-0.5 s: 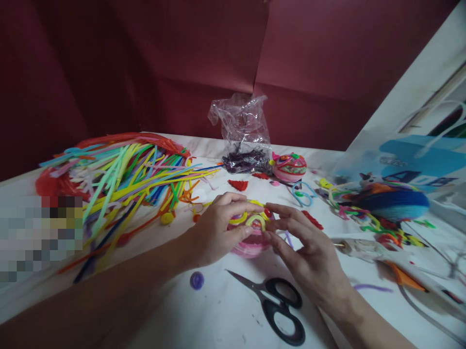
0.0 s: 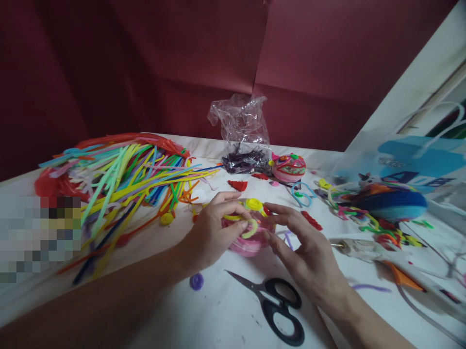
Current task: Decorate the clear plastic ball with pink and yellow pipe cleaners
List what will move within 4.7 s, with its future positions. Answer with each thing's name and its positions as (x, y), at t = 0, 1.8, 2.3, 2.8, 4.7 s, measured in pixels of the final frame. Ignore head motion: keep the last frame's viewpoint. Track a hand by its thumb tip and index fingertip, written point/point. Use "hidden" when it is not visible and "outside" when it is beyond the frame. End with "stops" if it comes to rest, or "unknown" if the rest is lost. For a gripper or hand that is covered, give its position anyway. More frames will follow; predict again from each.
clear plastic ball with pink and yellow decorations: (248, 229) (237, 221) (238, 232) (240, 235) (240, 236)
white hot glue gun: (383, 257) (383, 257) (355, 231) (320, 199) hidden
left hand: (246, 221)/(253, 221) (243, 245)/(226, 194) (244, 256)/(229, 201) (247, 260)/(234, 201) (244, 263)/(238, 206)
right hand: (266, 231)/(263, 225) (362, 229)/(365, 225) unknown

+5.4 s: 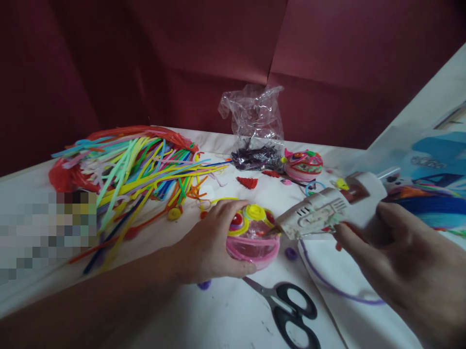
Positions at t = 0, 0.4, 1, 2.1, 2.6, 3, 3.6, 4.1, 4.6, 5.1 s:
right hand: (339, 224)/(379, 247) (340, 223)/(379, 247) (337, 223)/(373, 247) (338, 226)/(376, 249) (336, 225)/(372, 248) (339, 226)/(375, 250) (338, 223)/(375, 247) (337, 221)/(375, 250) (334, 221)/(374, 249) (335, 223)/(370, 250)

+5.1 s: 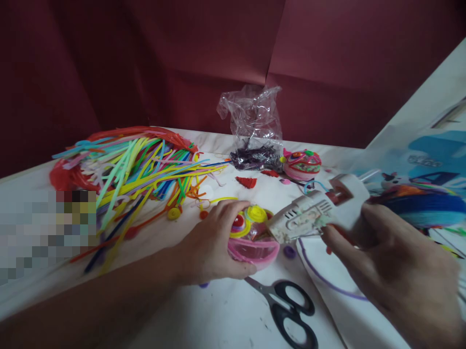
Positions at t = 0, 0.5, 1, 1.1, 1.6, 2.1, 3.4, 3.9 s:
white hot glue gun: (327, 211) (335, 209) (338, 209) (333, 210) (324, 214) (337, 209) (332, 209) (326, 213)

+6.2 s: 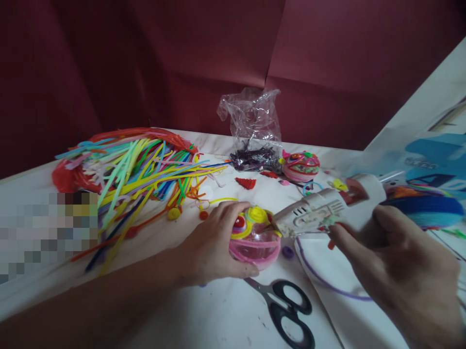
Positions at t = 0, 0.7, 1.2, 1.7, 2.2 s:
white hot glue gun: (330, 213) (344, 207) (338, 212) (325, 215) (339, 213)

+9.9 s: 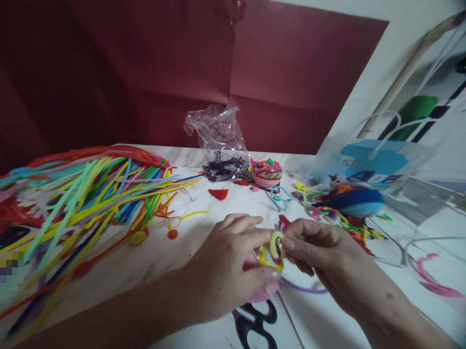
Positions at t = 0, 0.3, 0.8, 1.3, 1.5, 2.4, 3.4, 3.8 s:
clear plastic ball with pink and yellow decorations: (256, 268) (247, 265) (223, 259) (215, 270) (212, 271) (216, 273) stops
short curved pale yellow pipe cleaner: (275, 239) (276, 234) (260, 230) (236, 245) (226, 258) (222, 262) stops
left hand: (272, 273)/(281, 248) (246, 258)/(262, 235) (201, 249)/(227, 232) (219, 290)/(207, 252) (223, 301)/(205, 257) (213, 269)/(204, 258) (212, 271)/(204, 262) (215, 273)/(205, 261)
right hand: (278, 244)/(283, 252) (277, 231)/(284, 244) (259, 231)/(267, 246) (237, 246)/(244, 260) (231, 258)/(235, 267) (223, 263)/(231, 282) (229, 263)/(234, 282) (231, 265)/(235, 285)

